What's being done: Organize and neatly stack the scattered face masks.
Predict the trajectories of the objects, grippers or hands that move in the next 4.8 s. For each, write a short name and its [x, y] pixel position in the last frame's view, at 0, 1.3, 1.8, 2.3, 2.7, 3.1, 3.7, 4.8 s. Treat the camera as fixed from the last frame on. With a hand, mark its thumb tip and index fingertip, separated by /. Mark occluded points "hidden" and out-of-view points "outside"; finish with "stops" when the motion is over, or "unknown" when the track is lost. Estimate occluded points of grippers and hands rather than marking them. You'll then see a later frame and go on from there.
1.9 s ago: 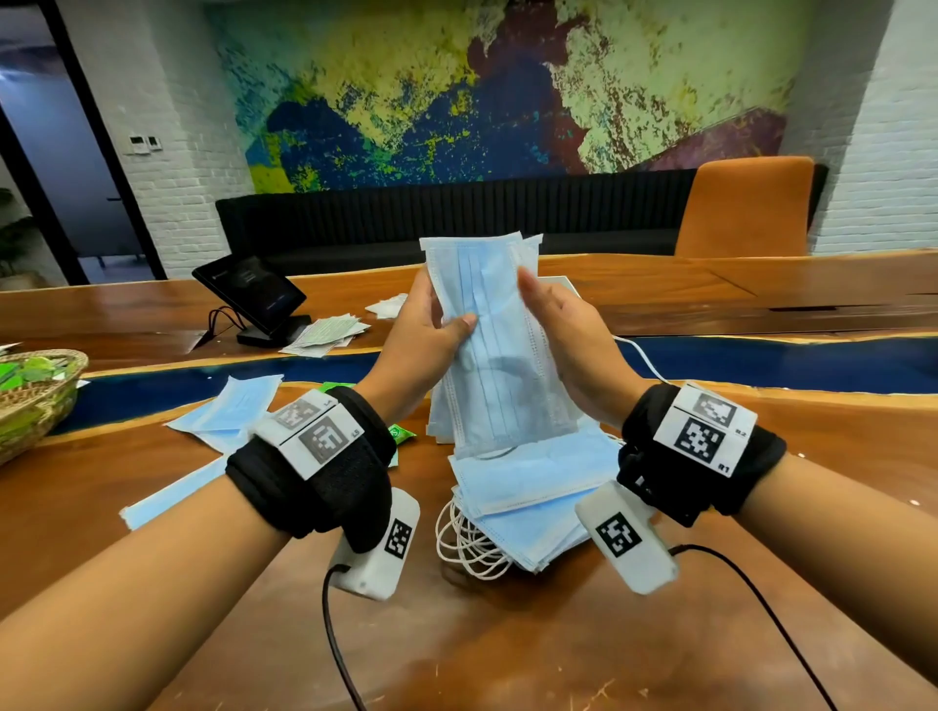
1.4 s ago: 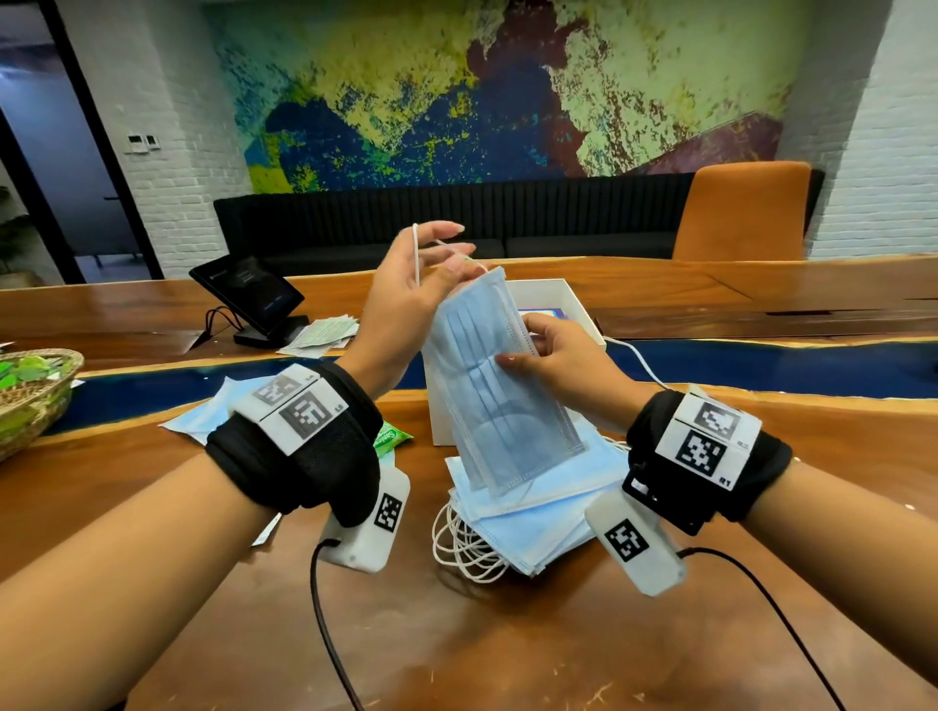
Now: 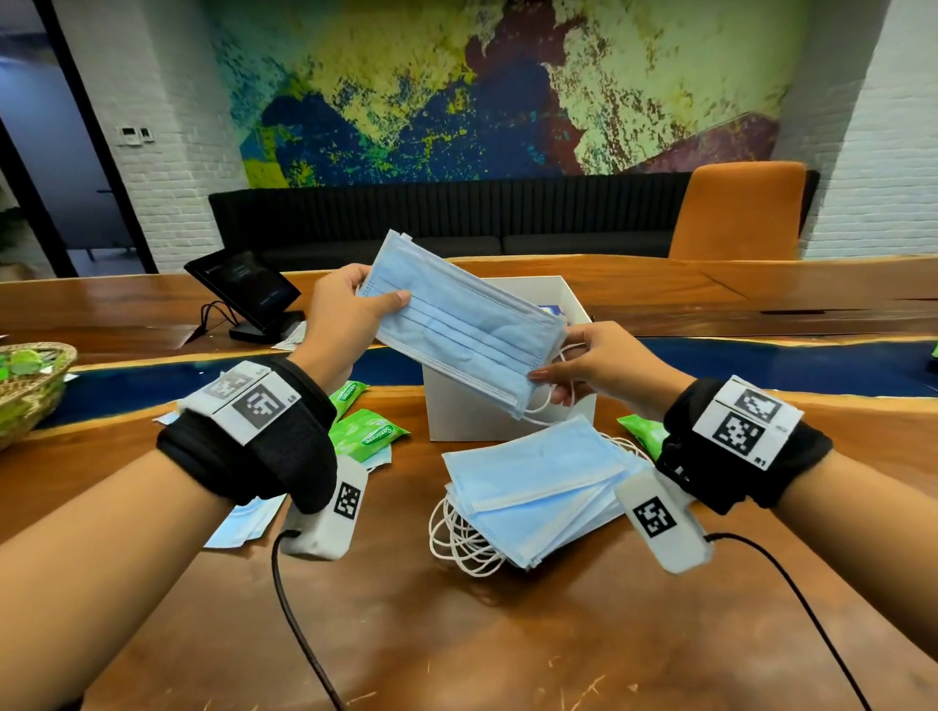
small bunch of blue face masks: [462, 323] [528, 435] [529, 475] [514, 486] stops
small bunch of blue face masks: hidden hidden hidden [250, 443] [250, 443] [266, 432] [332, 420] [532, 327]
blue face mask: [246, 517] [246, 517] [246, 517] [246, 517] [235, 528] [244, 545] [261, 579] [261, 579]
left hand: [407, 289]/[396, 272] [458, 453]/[455, 403] [407, 444]/[389, 447] [285, 506]/[249, 470] [292, 511]/[258, 497] [268, 462]/[263, 450] [334, 345]/[344, 332] [482, 319]/[461, 296]
right hand: [531, 377]/[527, 358] [573, 428]/[577, 410] [518, 453]/[519, 403] [470, 510]/[478, 475] [470, 519]/[475, 475] [475, 514]/[478, 471] [474, 477]/[497, 473] [519, 337]/[513, 316]

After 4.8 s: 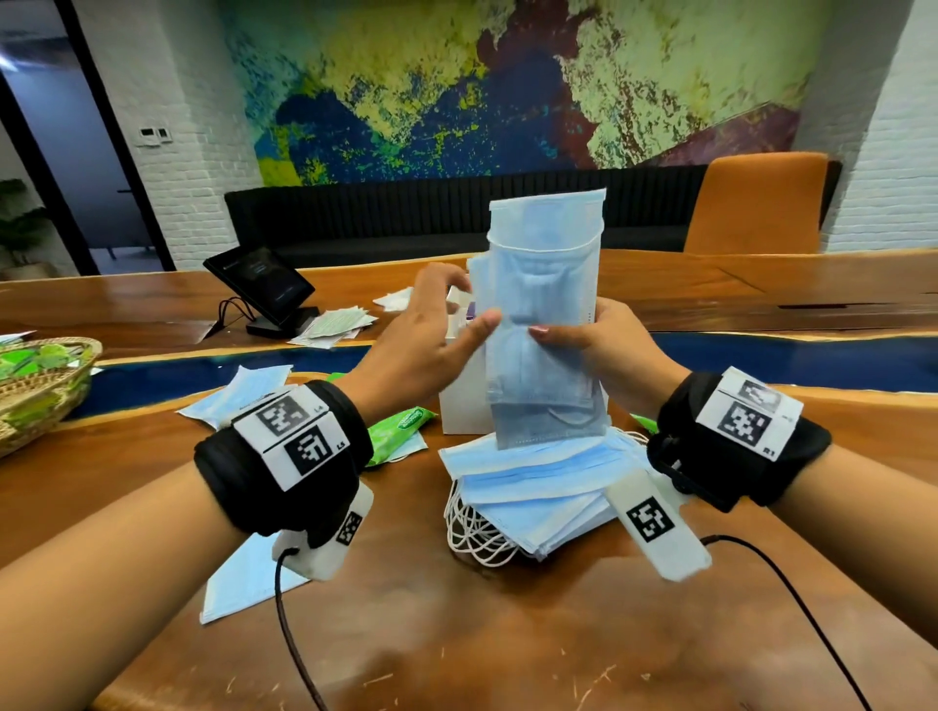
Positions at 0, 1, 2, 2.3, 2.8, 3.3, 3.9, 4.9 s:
small bunch of blue face masks: [544, 320] [519, 392] [497, 414] [509, 448] [520, 467] [522, 465] [541, 474] [547, 476]
left hand: [494, 312]/[473, 290] [501, 312]/[483, 269] [470, 381]/[470, 382] [481, 417]/[467, 428] [505, 464]/[487, 450] [512, 466]/[473, 464] [536, 537]/[530, 414] [544, 536]/[536, 419]
right hand: [531, 330]/[525, 309] [518, 328]/[514, 312] [563, 385]/[572, 358] [572, 421]/[574, 407] [589, 415]/[584, 414] [591, 420]/[583, 416] [562, 494]/[534, 436] [563, 493]/[521, 452]

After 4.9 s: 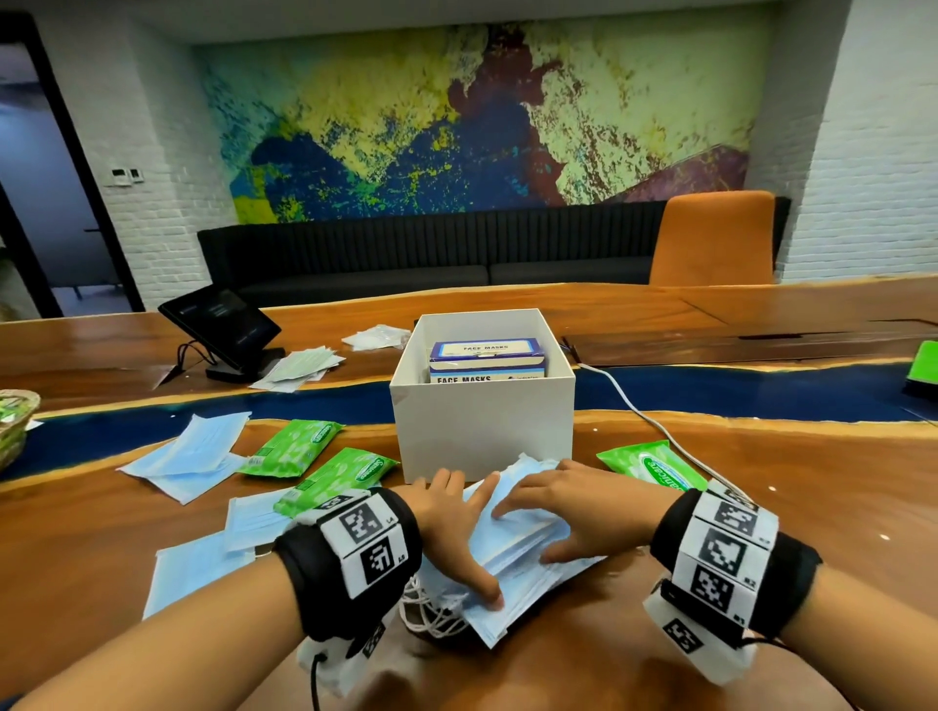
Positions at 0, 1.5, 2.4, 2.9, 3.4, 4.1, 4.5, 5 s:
thick stack of blue face masks: [520, 569] [515, 567] [500, 544] stops
small bunch of blue face masks: [509, 531] [512, 538] [437, 534] stops
blue face mask: [198, 572] [198, 572] [198, 572] [198, 653] [273, 529] [464, 408] [486, 474] [476, 453]
left hand: [507, 598]/[498, 466] [515, 610]/[497, 493] [349, 615]/[322, 552] [239, 634]/[297, 536] [319, 457]/[335, 460] [407, 415]/[465, 384] [392, 455]/[486, 440] [402, 457]/[443, 439]
right hand: [525, 549]/[482, 505] [547, 568]/[499, 515] [458, 528]/[450, 482] [434, 525]/[426, 491] [416, 519]/[405, 456] [532, 426]/[506, 411] [561, 449]/[520, 439] [591, 418]/[562, 404]

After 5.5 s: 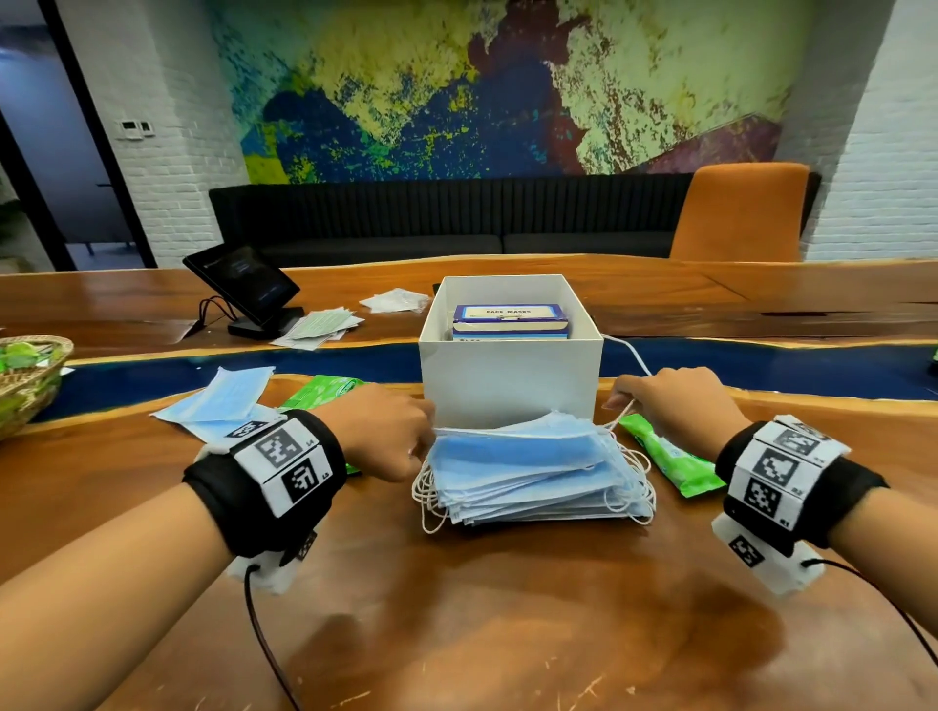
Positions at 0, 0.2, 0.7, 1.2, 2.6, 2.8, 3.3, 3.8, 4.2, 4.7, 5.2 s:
blue face mask: hidden hidden hidden hidden [386, 448] [387, 449] [457, 339] [520, 367] [522, 447] [506, 455] [506, 455]
left hand: [425, 460]/[412, 463] [438, 445]/[396, 452] [466, 518]/[474, 446] [475, 494]/[466, 423] [332, 464]/[335, 455] [355, 434]/[353, 429] [403, 328]/[390, 331] [460, 389]/[476, 375] [455, 447]/[482, 442] [387, 412]/[406, 385] [264, 453]/[244, 419]
right hand: [617, 399]/[607, 395] [606, 441]/[595, 423] [530, 506]/[510, 450] [559, 406]/[540, 391] [539, 498]/[528, 460] [536, 496]/[528, 461] [509, 437]/[510, 366] [548, 375]/[559, 357] [578, 451]/[570, 428] [519, 489]/[506, 404] [508, 528]/[535, 481]

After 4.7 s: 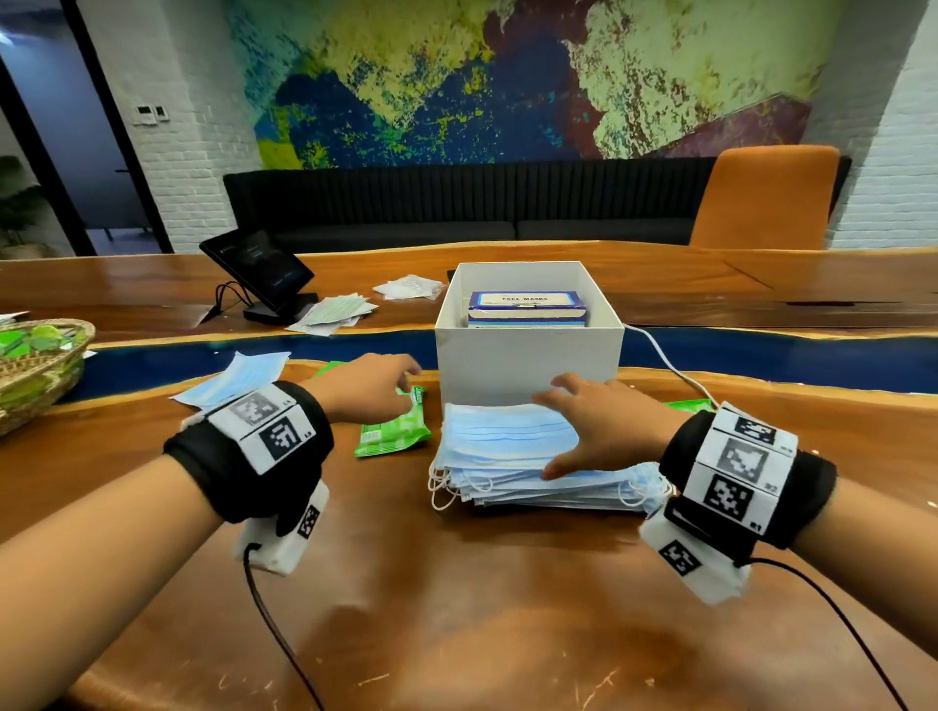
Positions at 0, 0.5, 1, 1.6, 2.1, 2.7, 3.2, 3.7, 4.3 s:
pair of blue face masks: [237, 380] [237, 380] [237, 380] [233, 378] [255, 429] [257, 408] [385, 361] [544, 301] [537, 353]
left hand: [405, 397]/[424, 370] [284, 436]/[263, 402] [298, 442]/[255, 399] [305, 448]/[261, 440] [312, 437]/[269, 419] [295, 436]/[281, 428] [387, 286]/[369, 297] [497, 240]/[503, 235] [463, 281]/[466, 285]
right hand: [538, 476]/[525, 391] [526, 515]/[553, 468] [516, 503]/[555, 453] [507, 503]/[549, 449] [517, 511]/[564, 458] [514, 496]/[573, 470] [543, 418]/[551, 393] [564, 336]/[616, 237] [600, 357]/[607, 361]

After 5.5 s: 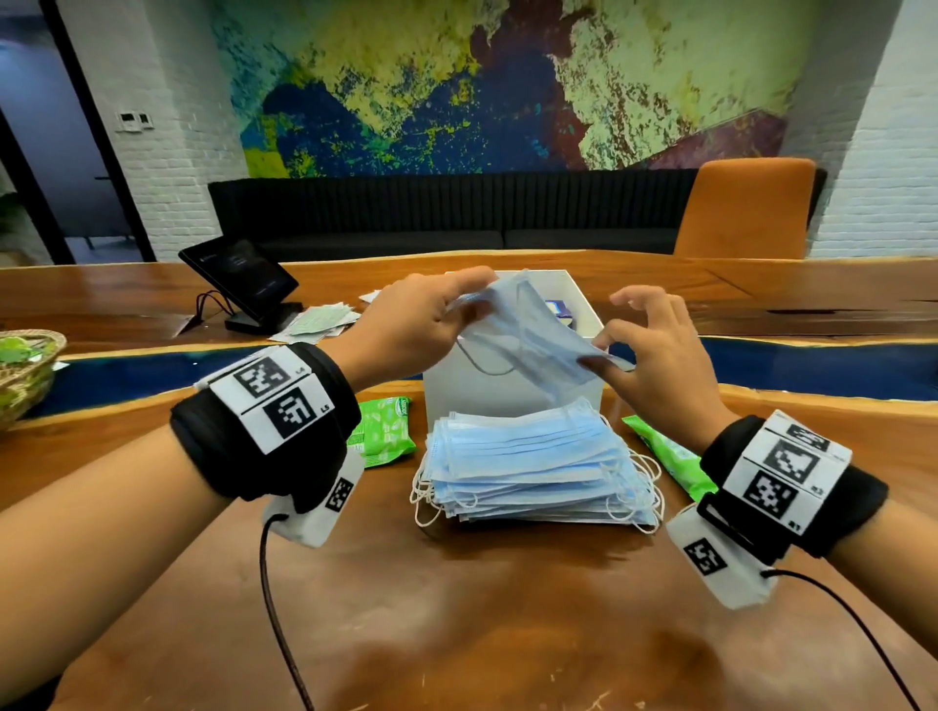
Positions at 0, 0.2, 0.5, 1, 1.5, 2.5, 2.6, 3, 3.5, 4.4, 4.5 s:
pair of blue face masks: [531, 334] [527, 354] [520, 377] [530, 362] [524, 439] [526, 441] [525, 442] [530, 454] [537, 417] [526, 378] [526, 381]
left hand: [485, 306]/[496, 301] [465, 318]/[464, 296] [533, 335]/[495, 297] [447, 333]/[452, 312] [401, 394]/[424, 415] [503, 484]/[500, 424] [499, 482]/[494, 428] [490, 472]/[503, 427] [485, 392]/[496, 397] [532, 366]/[483, 294] [529, 371]/[474, 285]
right hand: [582, 363]/[600, 345] [581, 363]/[594, 356] [558, 359]/[568, 349] [599, 347]/[584, 335] [585, 466]/[573, 453] [529, 439]/[538, 406] [527, 445]/[536, 407] [524, 450]/[516, 413] [557, 348]/[535, 365] [529, 382]/[538, 308] [530, 387]/[545, 307]

